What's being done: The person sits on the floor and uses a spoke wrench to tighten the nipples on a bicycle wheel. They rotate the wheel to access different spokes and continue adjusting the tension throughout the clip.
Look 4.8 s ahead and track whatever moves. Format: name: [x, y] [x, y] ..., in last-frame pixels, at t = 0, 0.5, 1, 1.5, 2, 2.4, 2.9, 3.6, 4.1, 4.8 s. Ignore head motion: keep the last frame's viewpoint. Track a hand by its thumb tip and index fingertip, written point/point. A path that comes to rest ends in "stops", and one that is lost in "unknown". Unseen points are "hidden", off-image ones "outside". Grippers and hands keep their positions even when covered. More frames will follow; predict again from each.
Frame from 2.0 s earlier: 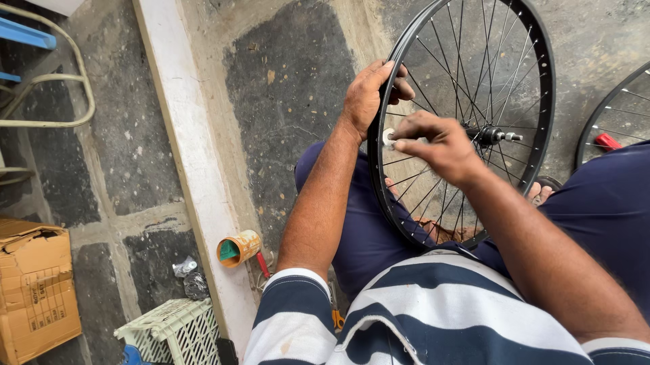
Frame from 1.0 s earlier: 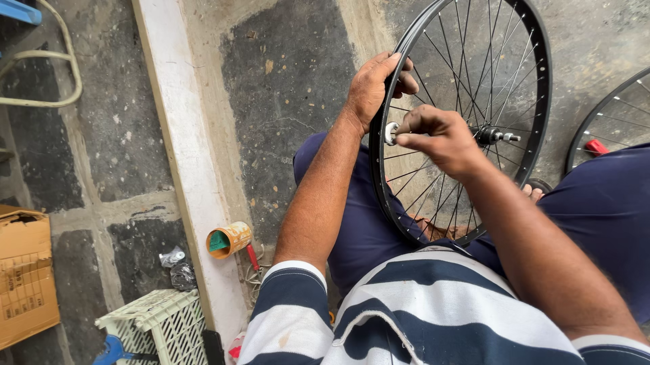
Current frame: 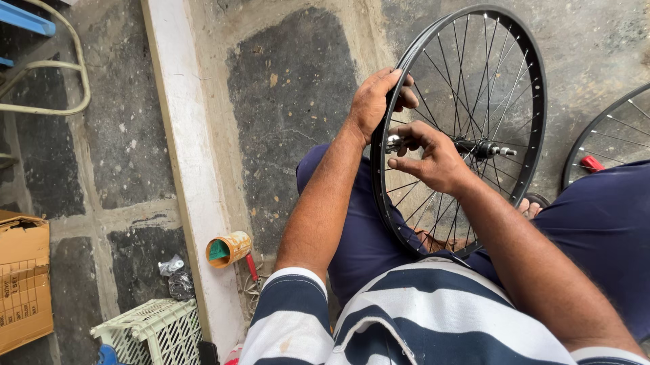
small round metal spoke wrench: [394, 142] [392, 141] [408, 155] [394, 150] [397, 153] [397, 154] [392, 154] [399, 135] [399, 142] [400, 144]
left hand: [394, 74]/[409, 82] [395, 69]/[408, 76] [396, 67]/[411, 71] [396, 70]/[410, 74] [398, 70]/[412, 75] [399, 72]/[412, 77] [397, 64]/[414, 50] [393, 71]/[408, 74] stops
right hand: [387, 166]/[388, 134] [395, 148]/[390, 137] [412, 168]/[410, 153] [402, 154]/[399, 147] [393, 162]/[394, 145] [391, 168]/[391, 135] [391, 162]/[390, 149] [412, 144]/[406, 135] [393, 153]/[398, 137] [395, 157]/[399, 131]

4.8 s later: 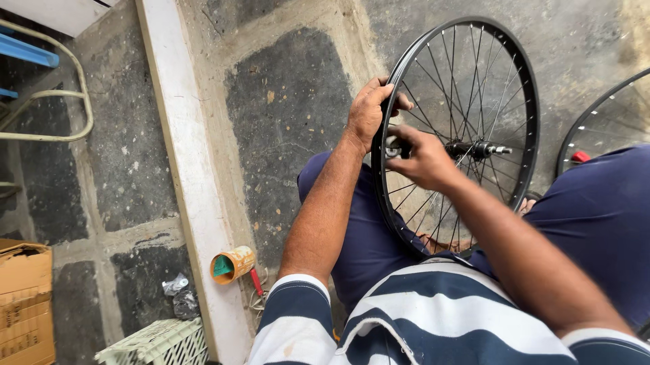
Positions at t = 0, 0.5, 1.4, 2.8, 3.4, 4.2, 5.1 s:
left hand: [387, 84]/[398, 81] [385, 83]/[397, 77] [389, 69]/[405, 58] [381, 72]/[390, 100] [382, 74]/[393, 95] [382, 72]/[392, 93] [385, 69]/[396, 68]
right hand: [388, 163]/[390, 138] [387, 156]/[393, 143] [380, 157]/[384, 138] [392, 160]/[392, 148] [391, 164]/[387, 145] [389, 164]/[388, 151] [385, 170]/[382, 144]

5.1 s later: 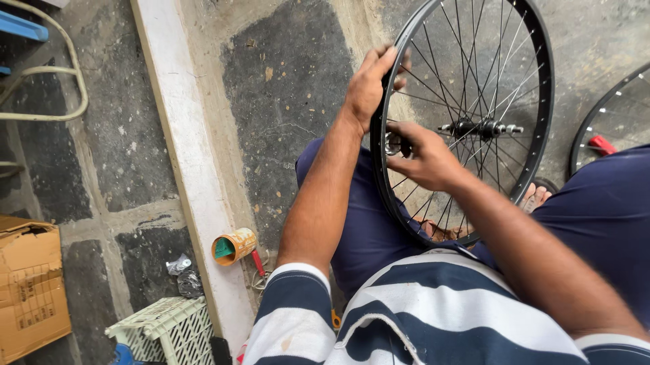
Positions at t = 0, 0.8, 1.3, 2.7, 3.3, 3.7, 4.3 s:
left hand: [389, 50]/[401, 48] [392, 55]/[409, 59] [388, 55]/[407, 60] [395, 47]/[413, 35] [395, 54]/[401, 72] stops
right hand: [388, 160]/[385, 132] [398, 136]/[393, 128] [394, 148]/[399, 134] [394, 146]/[390, 133] [397, 152]/[403, 141] [404, 145]/[394, 139] [392, 155]/[395, 141]

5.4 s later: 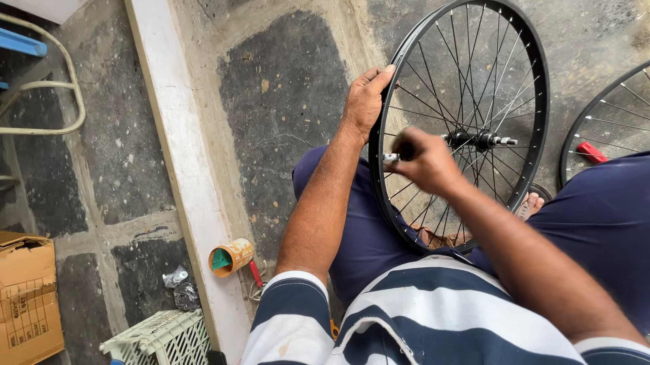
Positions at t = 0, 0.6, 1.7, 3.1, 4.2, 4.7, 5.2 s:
small round metal spoke wrench: [391, 158] [385, 157] [407, 144] [389, 154] stops
left hand: [390, 67]/[393, 84] [385, 69]/[389, 86] [382, 67]/[397, 78] [382, 64]/[401, 85] [382, 61]/[401, 53] [382, 69]/[401, 71] [355, 60]/[399, 76]
right hand: [385, 167]/[391, 155] [385, 166]/[389, 154] [408, 164]/[408, 148] [389, 165]/[394, 151] [386, 164]/[384, 153] [389, 154]/[387, 146] [382, 169]/[379, 150]

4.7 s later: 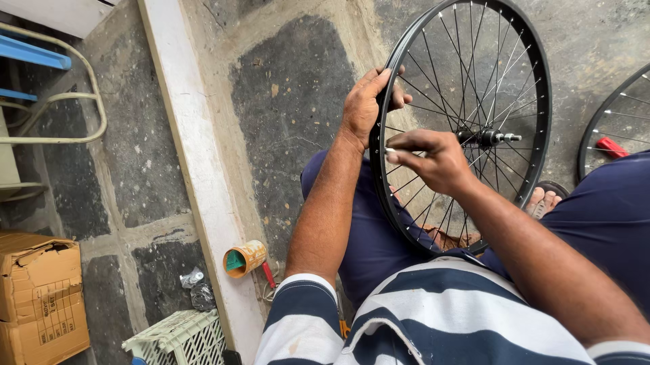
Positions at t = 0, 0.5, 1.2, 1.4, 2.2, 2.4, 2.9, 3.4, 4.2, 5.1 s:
black spoked bicycle wheel: [464, 130] [458, 135] [454, 134] [455, 135] [455, 132] [455, 136] [454, 137] [457, 137] [499, 95] [521, 110]
small round metal spoke wrench: [390, 151] [390, 155] [389, 152] [391, 156] [389, 152] [392, 156] [387, 156] [391, 153] outside [620, 73]
left hand: [383, 69]/[402, 70] [354, 61]/[400, 76] [351, 63]/[398, 74] [353, 61]/[399, 75] [353, 62]/[398, 76] [357, 61]/[401, 74] [354, 63]/[398, 76] [379, 64]/[402, 73] [468, 91]/[510, 69] [467, 168]/[464, 115]
right hand: [392, 155]/[390, 146] [385, 170]/[382, 151] [391, 166]/[389, 151] [385, 166]/[387, 152] [391, 163]/[389, 148] [385, 166]/[387, 145] [393, 164]/[391, 152] [393, 156]/[388, 147] outside [630, 93]/[630, 76]

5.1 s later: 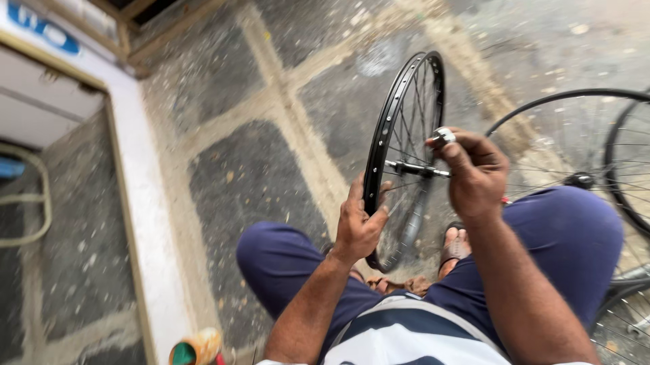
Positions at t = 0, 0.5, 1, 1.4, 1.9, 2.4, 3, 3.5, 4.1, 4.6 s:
black spoked bicycle wheel: [408, 165] [387, 199] [383, 197] [380, 196] [383, 180] [384, 181] [384, 180] [385, 182] [380, 185] [379, 184]
small round metal spoke wrench: [443, 137] [374, 174] [387, 168] [361, 174] [337, 200] [333, 209] stops
left hand: [382, 209]/[373, 171] [348, 242]/[338, 206] [359, 267]/[346, 234] [343, 157]/[329, 142] [332, 147]/[324, 137] stops
right hand: [451, 147]/[449, 138] [375, 185]/[377, 175] [385, 177]/[388, 172] [362, 177]/[364, 173] [337, 212]/[338, 201] [335, 214]/[332, 196] [336, 209]/[335, 200] [331, 217]/[329, 196] [329, 216]/[332, 202] [332, 220]/[327, 204]

